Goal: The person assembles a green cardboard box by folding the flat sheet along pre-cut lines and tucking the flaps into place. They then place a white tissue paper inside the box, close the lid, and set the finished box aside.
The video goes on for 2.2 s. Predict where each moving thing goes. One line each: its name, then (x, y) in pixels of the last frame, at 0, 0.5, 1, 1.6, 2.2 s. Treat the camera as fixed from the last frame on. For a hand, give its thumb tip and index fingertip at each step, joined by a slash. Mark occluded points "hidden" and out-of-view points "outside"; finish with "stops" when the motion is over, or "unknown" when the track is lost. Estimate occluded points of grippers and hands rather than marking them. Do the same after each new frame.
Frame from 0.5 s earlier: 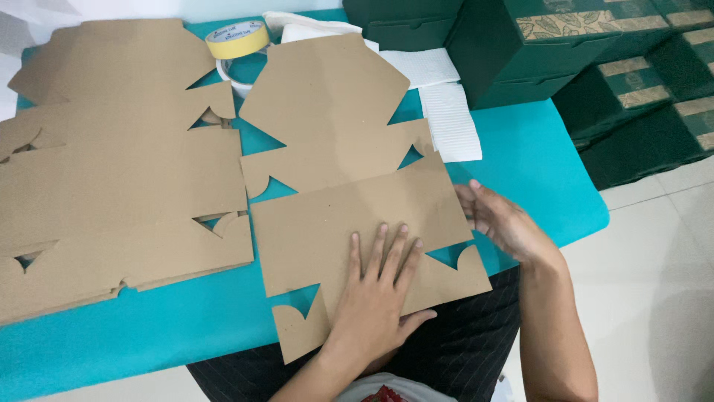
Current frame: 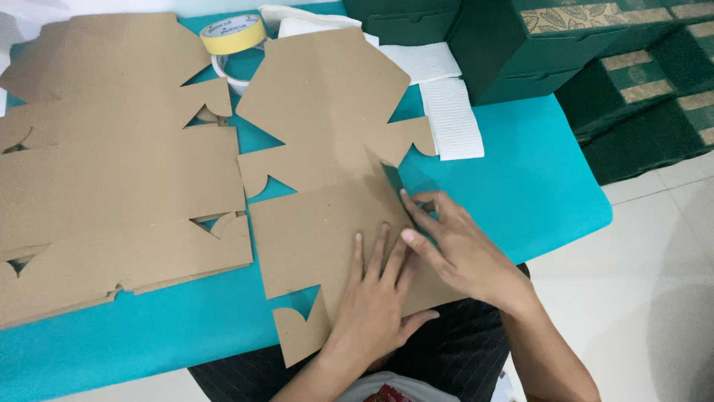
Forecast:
left hand: (441, 314)/(418, 242) (438, 315)/(407, 250) stops
right hand: (406, 237)/(400, 194) (417, 233)/(395, 213) (424, 214)/(400, 176) (438, 226)/(404, 200) (442, 268)/(415, 233)

